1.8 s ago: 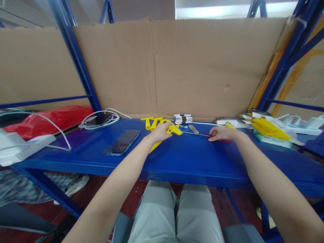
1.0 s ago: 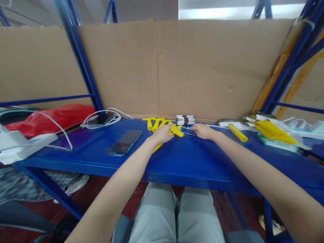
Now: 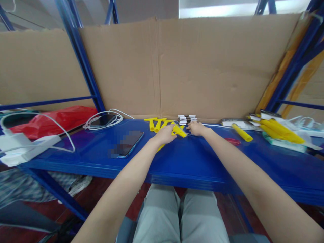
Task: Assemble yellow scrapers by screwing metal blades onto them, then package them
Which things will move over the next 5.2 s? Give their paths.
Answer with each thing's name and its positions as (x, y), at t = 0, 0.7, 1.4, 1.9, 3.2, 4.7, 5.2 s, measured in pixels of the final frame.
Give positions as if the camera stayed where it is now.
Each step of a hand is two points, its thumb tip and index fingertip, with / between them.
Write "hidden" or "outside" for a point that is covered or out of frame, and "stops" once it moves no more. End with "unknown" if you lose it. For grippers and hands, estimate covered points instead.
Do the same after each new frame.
yellow plastic scraper: (170, 136) (175, 136) (176, 134) (178, 135) (178, 136) (178, 135) (181, 133)
left hand: (176, 136)/(175, 126) (177, 138)/(179, 128) (178, 137)/(181, 127) (180, 138)/(181, 125) (179, 139)/(181, 126) (179, 137)/(181, 124) (177, 139)/(190, 131)

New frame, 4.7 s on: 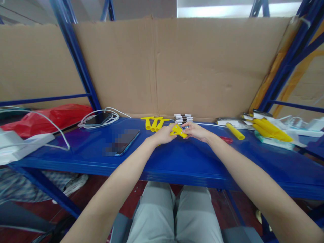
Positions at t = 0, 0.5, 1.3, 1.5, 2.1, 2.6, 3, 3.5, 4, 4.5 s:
yellow plastic scraper: (174, 134) (177, 131) (177, 131) (178, 132) (173, 129) (168, 137) stops
left hand: (175, 136)/(177, 123) (173, 138)/(185, 130) (175, 136)/(185, 130) (176, 136)/(185, 130) (175, 130)/(182, 122) (178, 129)/(176, 118) (178, 130)/(176, 119) (179, 130)/(176, 119) (178, 130)/(175, 119) (179, 131)/(178, 122)
right hand: (182, 133)/(181, 127) (186, 131)/(185, 125) (186, 130)/(184, 126) (185, 131)/(183, 128) (190, 125)/(187, 123) (190, 128)/(185, 128) (189, 129)/(184, 127) (189, 130)/(187, 131) (190, 132)/(187, 133) (190, 125)/(189, 126)

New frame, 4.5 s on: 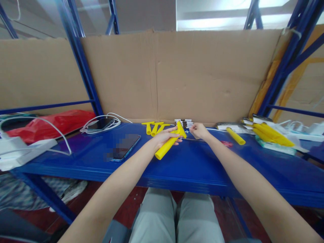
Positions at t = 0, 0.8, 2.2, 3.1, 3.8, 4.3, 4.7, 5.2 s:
left hand: (180, 136)/(179, 126) (181, 139)/(181, 128) (181, 140)/(180, 133) (181, 139)/(183, 134) (181, 138)/(181, 133) (179, 139)/(181, 132) (179, 138)/(179, 132) (181, 140)/(182, 134)
right hand: (191, 130)/(189, 131) (181, 128)/(184, 128) (180, 131)/(182, 132) (180, 131)/(180, 133) (184, 133)/(179, 133) (183, 132)/(178, 134) (182, 132)/(177, 127) (179, 134)/(176, 133)

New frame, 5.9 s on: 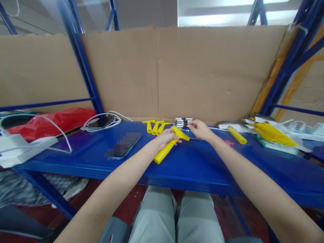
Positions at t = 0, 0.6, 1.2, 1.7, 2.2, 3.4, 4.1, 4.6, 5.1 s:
yellow plastic scraper: (169, 146) (168, 144) (168, 144) (168, 145) (168, 146) (168, 147) (162, 142) stops
red-handled screwdriver: (213, 141) (212, 141) (213, 140) (215, 134) (214, 139) (214, 139) (205, 138) stops
left hand: (180, 138)/(181, 132) (177, 136)/(178, 130) (176, 135)/(176, 129) (177, 137)/(178, 133) (178, 138)/(179, 133) (177, 138)/(179, 132) (169, 135)/(172, 128) stops
right hand: (188, 126)/(185, 126) (212, 139)/(217, 141) (211, 143)/(217, 143) (213, 137)/(219, 137) (213, 143)/(219, 142) (211, 143)/(219, 141) (202, 140)/(209, 142) (201, 144)/(208, 139) (202, 141)/(208, 140)

